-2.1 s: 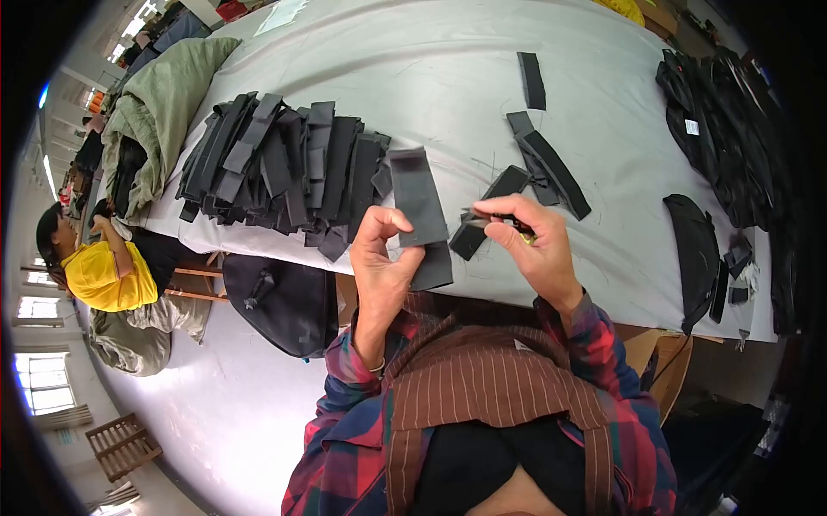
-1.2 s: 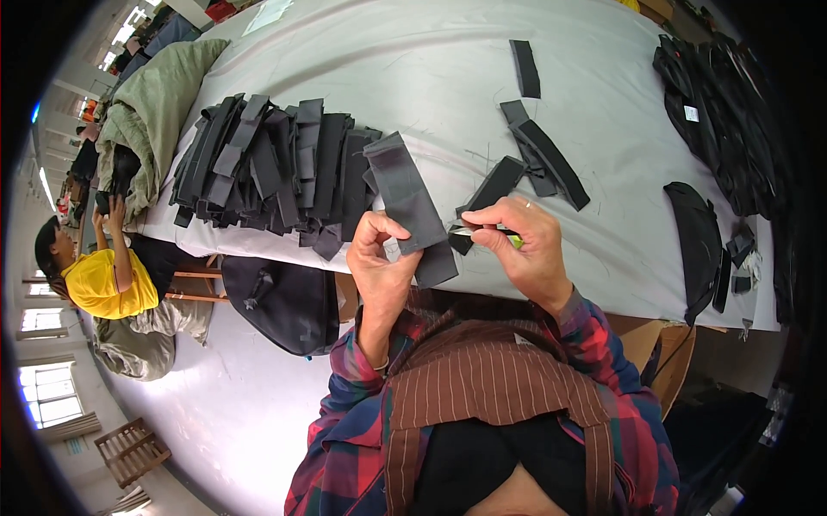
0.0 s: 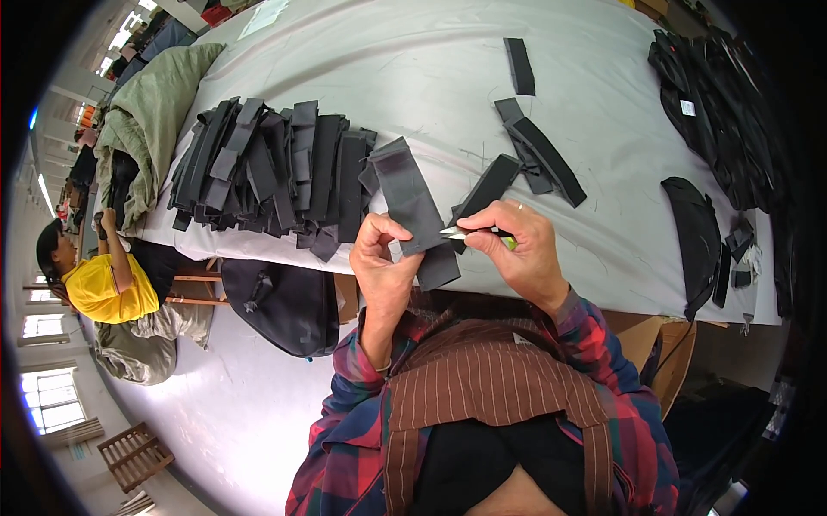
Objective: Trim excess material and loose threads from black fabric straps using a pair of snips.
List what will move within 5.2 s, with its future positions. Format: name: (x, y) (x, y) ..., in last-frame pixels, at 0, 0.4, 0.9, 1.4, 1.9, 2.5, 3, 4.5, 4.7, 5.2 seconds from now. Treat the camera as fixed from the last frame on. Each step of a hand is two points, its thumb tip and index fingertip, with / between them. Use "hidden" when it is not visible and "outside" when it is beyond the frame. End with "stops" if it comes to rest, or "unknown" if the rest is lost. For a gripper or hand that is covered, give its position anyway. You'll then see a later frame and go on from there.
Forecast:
thread snips with neon yellow cord: (470, 232) (474, 232) (467, 229) (472, 229) (468, 229) (475, 234) (485, 236) (459, 257) (489, 228) (484, 234)
black fabric strap with gray backing: (415, 213) (411, 212) (420, 214) (411, 211) (414, 214) (419, 217) (420, 219) (430, 227) (435, 227) (437, 222)
left hand: (424, 239)/(402, 235) (426, 240)/(404, 236) (432, 239)/(411, 239) (426, 236)/(404, 238) (429, 236)/(408, 238) (423, 238)/(403, 243) (423, 240)/(406, 245) (438, 250)/(421, 248) (440, 249)/(427, 246) (433, 238)/(412, 220)
right hand: (469, 237)/(468, 225) (470, 238)/(474, 227) (458, 235)/(459, 224) (469, 238)/(471, 226) (457, 232)/(463, 224) (474, 242)/(472, 228) (483, 245)/(485, 230) (463, 258)/(463, 250) (467, 238)/(467, 218) (462, 247)/(468, 238)

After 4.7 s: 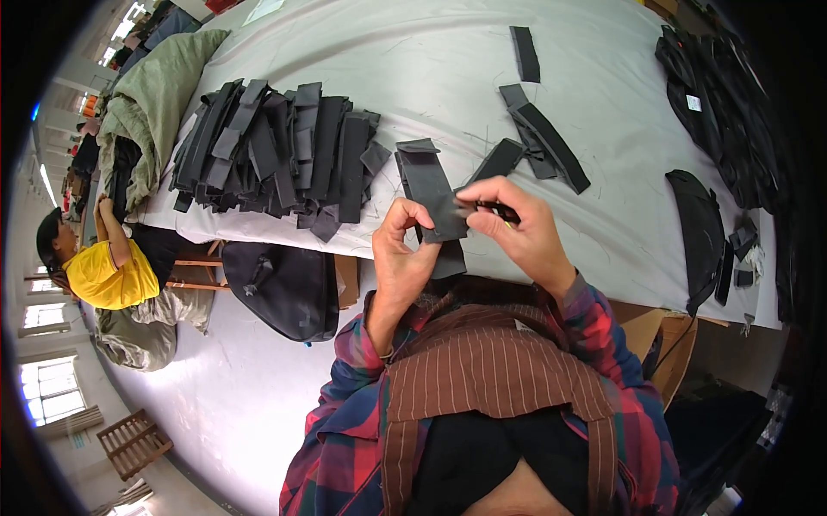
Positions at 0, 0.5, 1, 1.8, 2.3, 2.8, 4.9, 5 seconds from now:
thread snips with neon yellow cord: (488, 208) (484, 215) (470, 241) (474, 209) (471, 208) (459, 215) (503, 187) (484, 193)
black fabric strap with gray backing: (434, 206) (436, 203) (436, 203) (438, 206) (439, 201) (447, 202) (384, 172) (441, 177)
left hand: (440, 229)/(426, 226) (433, 219)/(412, 200) (436, 221)/(434, 209) (438, 231)/(439, 211) (442, 233)/(444, 214) (449, 236)/(453, 216) (405, 212)/(397, 189) (446, 233)/(445, 208)
right hand: (466, 217)/(467, 198) (462, 228)/(468, 218) (465, 246)/(456, 234) (471, 217)/(471, 201) (473, 220)/(469, 199) (465, 219)/(460, 202) (470, 201)/(472, 181) (449, 204)/(458, 151)

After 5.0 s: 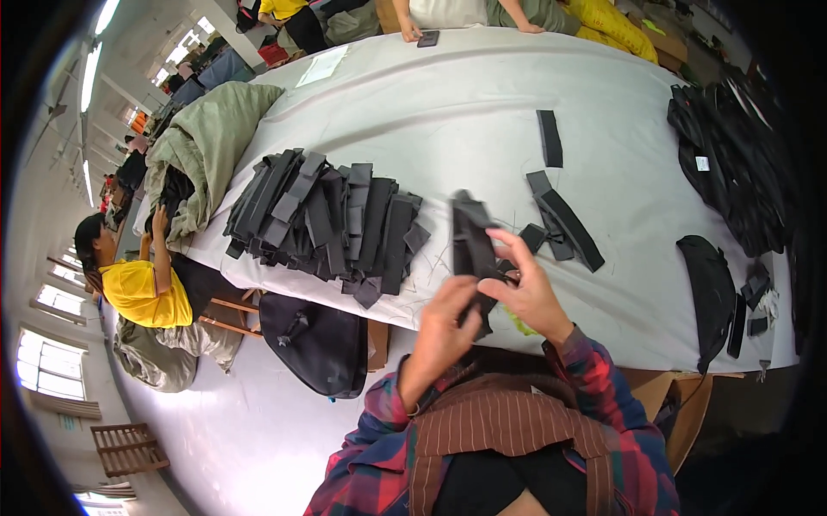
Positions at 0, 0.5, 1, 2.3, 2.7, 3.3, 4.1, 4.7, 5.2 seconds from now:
thread snips with neon yellow cord: (509, 273) (498, 278) (502, 282) (509, 304) (508, 303) (506, 304) (493, 299) stops
black fabric strap with gray backing: (474, 258) (472, 283) (461, 284) (480, 296) stops
left hand: (475, 306)/(476, 285) (470, 282)/(463, 251) (471, 278)/(449, 260) (489, 293)/(473, 277) (487, 293)/(473, 277) (485, 294)/(471, 277) stops
right hand: (479, 283)/(489, 236) (477, 294)/(476, 245) (492, 290)/(487, 271) (513, 308)/(512, 300) (514, 309)/(513, 301) (515, 306)/(512, 304) (497, 305)/(497, 297) stops

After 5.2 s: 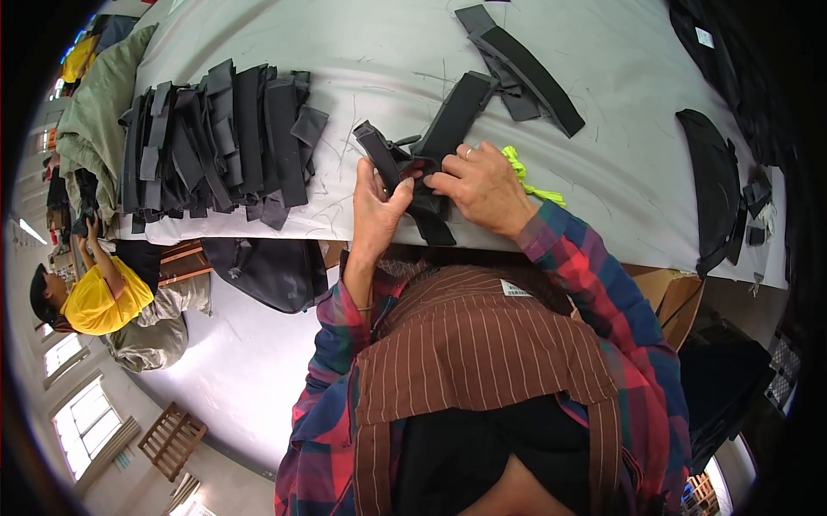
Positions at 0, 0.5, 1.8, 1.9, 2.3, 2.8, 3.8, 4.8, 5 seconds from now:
thread snips with neon yellow cord: (430, 184) (427, 186) (438, 188) (430, 208) (429, 161) (379, 262) (442, 164) (538, 87) (539, 87)
black fabric strap with gray backing: (407, 183) (406, 183) (370, 190) (382, 205) (278, 248) (234, 247) hidden hidden hidden
curved black padded fabric strap: (539, 77) (539, 77) (539, 77) (539, 77) (539, 77) (539, 77) (539, 77) (523, 60) (524, 61)
left hand: (411, 179)/(396, 158) (410, 178)/(393, 157) (389, 198)/(360, 172) (402, 209)/(370, 182) (242, 230)/(246, 213) (211, 238)/(207, 224) (167, 105)/(161, 84) (651, 493)/(675, 511) (665, 493)/(689, 506)
right hand: (440, 191)/(437, 182) (435, 192)/(435, 185) (427, 205)/(421, 164) (424, 216)/(411, 168) (406, 171)/(393, 161) (370, 276)/(375, 273) (456, 162)/(428, 150) (528, 91)/(530, 63) (532, 93)/(532, 65)

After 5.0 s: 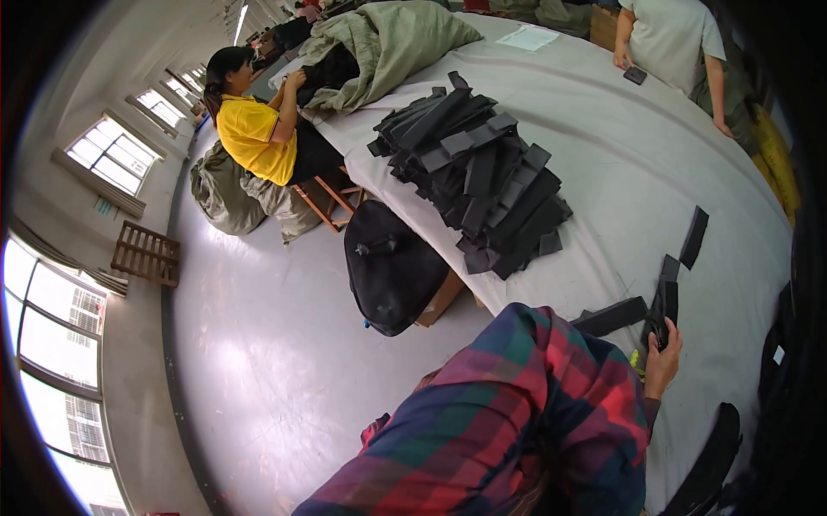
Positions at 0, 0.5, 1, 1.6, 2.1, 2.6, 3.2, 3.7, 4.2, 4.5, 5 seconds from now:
thread snips with neon yellow cord: (660, 335) hidden hidden (641, 346) (606, 328) (598, 323) (578, 350) (584, 348) (622, 340) (633, 340) (616, 342)
curved black padded fabric strap: (667, 313) (666, 315) (663, 304) (640, 308) (567, 315) (569, 332) (559, 310) (562, 319) (568, 341) (598, 295) (593, 299)
left hand: (662, 515)/outside (671, 515)/outside outside (584, 308)/(597, 296) (559, 282)/(581, 281) (559, 289)/(586, 327) (550, 261)/(570, 295) (555, 272)/(577, 304) (566, 303)/(589, 312) (580, 337)/(596, 306) (573, 316)/(581, 300)
right hand: (654, 336)/(668, 319) (659, 338)/(679, 316) (656, 333)/(678, 308) (614, 335)/(642, 297) (590, 333)/(607, 310) (598, 331)/(602, 317) (577, 356)/(582, 344) (590, 347)/(597, 336) (609, 333)/(614, 327) (612, 329)/(609, 333) (603, 340)/(612, 326)

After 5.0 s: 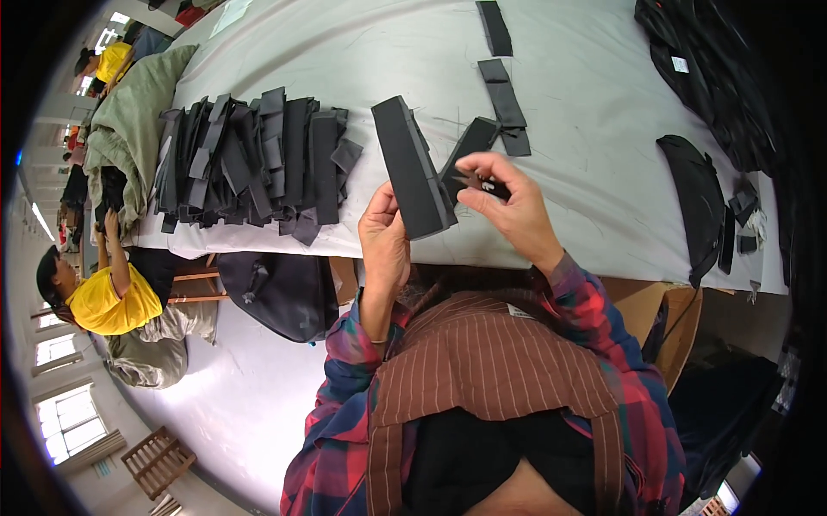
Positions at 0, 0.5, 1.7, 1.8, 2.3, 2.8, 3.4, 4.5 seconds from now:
thread snips with neon yellow cord: (478, 183) (462, 184) (457, 231) (466, 210) (501, 163) (493, 168) (488, 171) (467, 196)
curved black padded fabric strap: (415, 168) (420, 170) (420, 177) (422, 190) (446, 190) (438, 190) (438, 194) (430, 200)
left hand: (414, 200)/(410, 178) (422, 206)/(419, 182) (435, 218)/(422, 189) (433, 219)/(415, 187) (424, 224)/(428, 205) (415, 219)/(419, 182) (428, 213)/(418, 237) (422, 223)/(423, 210)
right hand: (462, 194)/(460, 173) (462, 192)/(461, 178) (457, 224)/(438, 206) (461, 209)/(451, 196) (475, 166)/(488, 175) (470, 170)/(479, 181) (464, 174)/(475, 184) (443, 195)/(446, 180)

